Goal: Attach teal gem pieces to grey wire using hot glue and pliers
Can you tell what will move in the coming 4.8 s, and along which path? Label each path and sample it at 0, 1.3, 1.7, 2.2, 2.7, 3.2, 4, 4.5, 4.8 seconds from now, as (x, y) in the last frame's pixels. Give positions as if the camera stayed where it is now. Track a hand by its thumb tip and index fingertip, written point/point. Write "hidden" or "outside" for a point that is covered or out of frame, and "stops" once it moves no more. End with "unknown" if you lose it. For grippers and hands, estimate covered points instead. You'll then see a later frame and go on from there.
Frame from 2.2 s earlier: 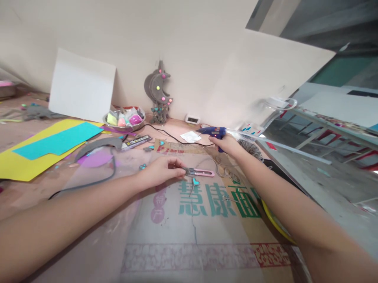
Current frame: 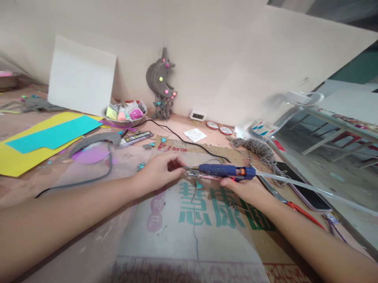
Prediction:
blue hot glue gun: (226, 171) (225, 171) (226, 171) (226, 170) (227, 171) (226, 170) (229, 137) (209, 131) (210, 131)
right hand: (218, 179)/(213, 174) (218, 178)/(215, 174) (218, 179)/(213, 174) (218, 178)/(216, 176) (219, 178)/(215, 174) (218, 177)/(217, 176) (222, 145)/(222, 144) (207, 135)/(211, 138) (212, 141)/(214, 138)

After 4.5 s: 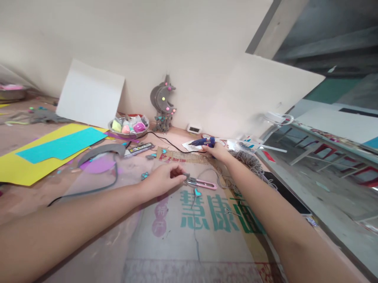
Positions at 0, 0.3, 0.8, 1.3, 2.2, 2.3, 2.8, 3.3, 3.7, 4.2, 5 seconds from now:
small grey felt piece: (187, 175) (187, 175) (186, 175) (191, 182) (191, 189) stops
left hand: (185, 177)/(186, 177) (185, 177)/(186, 177) (185, 176)/(185, 175) (186, 185)/(188, 185) (188, 188)/(189, 188) stops
right hand: (202, 147)/(206, 149) (207, 152)/(209, 149) (200, 206)/(194, 200) (206, 184)/(205, 185) (201, 192)/(196, 191) (201, 192)/(196, 189) (201, 192)/(194, 190) (200, 192)/(196, 189) (202, 192)/(195, 190) (201, 192)/(195, 191) (201, 191)/(197, 188)

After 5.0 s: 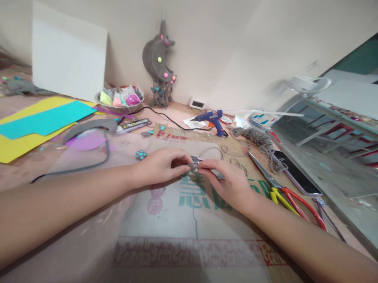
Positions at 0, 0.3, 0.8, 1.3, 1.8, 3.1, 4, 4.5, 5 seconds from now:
small grey felt piece: (193, 169) (193, 169) (193, 169) (188, 170) hidden (196, 171) (203, 165) (198, 169) (199, 171)
left hand: (189, 169)/(191, 167) (189, 169)/(193, 168) (189, 168)/(191, 167) (188, 162)/(197, 158) (188, 151)/(183, 156) (193, 174)/(191, 175) (186, 153)/(192, 156) (188, 157)/(185, 161) (186, 157)/(187, 157)
right hand: (203, 170)/(199, 167) (202, 170)/(203, 169) (205, 170)/(202, 154) (208, 168)/(201, 154) (206, 170)/(199, 157) (199, 174)/(193, 169) (218, 148)/(219, 151) (211, 158)/(209, 160) (212, 159)/(210, 162)

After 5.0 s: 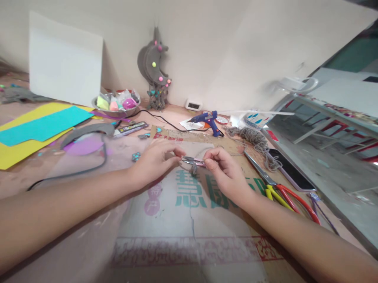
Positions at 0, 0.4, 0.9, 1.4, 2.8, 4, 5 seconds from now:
left hand: (182, 158)/(183, 158) (181, 161)/(186, 160) (180, 159)/(188, 157) (190, 177)/(192, 175) (187, 175)/(192, 176) (189, 178)/(191, 177) (189, 172)/(188, 173)
right hand: (207, 159)/(205, 162) (205, 163)/(204, 166) (204, 167)/(203, 170) (200, 169)/(198, 172) (197, 175)/(193, 175) (195, 176)/(194, 176) (199, 172)/(192, 170)

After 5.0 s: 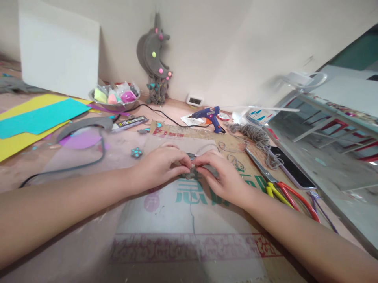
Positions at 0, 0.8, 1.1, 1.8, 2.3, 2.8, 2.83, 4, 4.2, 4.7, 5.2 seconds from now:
left hand: (190, 169)/(189, 169) (189, 169)/(190, 168) (191, 167)/(191, 166) (191, 171)/(190, 173) (189, 171)/(188, 173) (191, 173)/(194, 172) (191, 173)/(194, 171) (193, 173)/(196, 172) (194, 183)/(196, 167) (193, 181)/(194, 174) (191, 168)/(192, 168)
right hand: (200, 169)/(193, 166) (195, 172)/(192, 168) (193, 171)/(192, 173) (192, 173)/(193, 172) (199, 163)/(200, 165) (205, 161)/(205, 156) (206, 161)/(205, 156) (206, 160)/(204, 156) (207, 161)/(208, 159) (210, 160)/(211, 158) (211, 154)/(206, 157)

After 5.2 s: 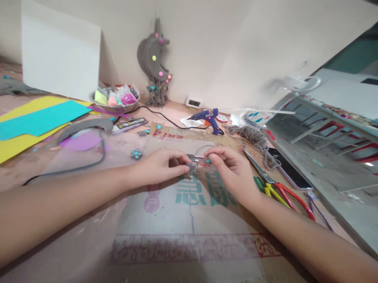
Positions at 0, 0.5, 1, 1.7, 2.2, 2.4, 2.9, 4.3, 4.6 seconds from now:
pink thread snips: (197, 159) (196, 158) (209, 142) (199, 159) (197, 160) (197, 161) (197, 160) (198, 152) (198, 152)
left hand: (190, 169)/(191, 169) (190, 167)/(189, 169) (188, 166)/(185, 168) (186, 163)/(181, 165) (186, 164)/(182, 165) (186, 164)/(182, 166) (186, 164)/(183, 166) (190, 166)/(187, 170) (190, 167)/(187, 171)
right hand: (209, 155)/(205, 158) (201, 160)/(196, 156) (217, 148)/(206, 138) (204, 165)/(198, 152) (203, 166)/(197, 155) (204, 166)/(197, 155) (204, 166)/(197, 155) (205, 158)/(204, 160) (207, 167)/(207, 164)

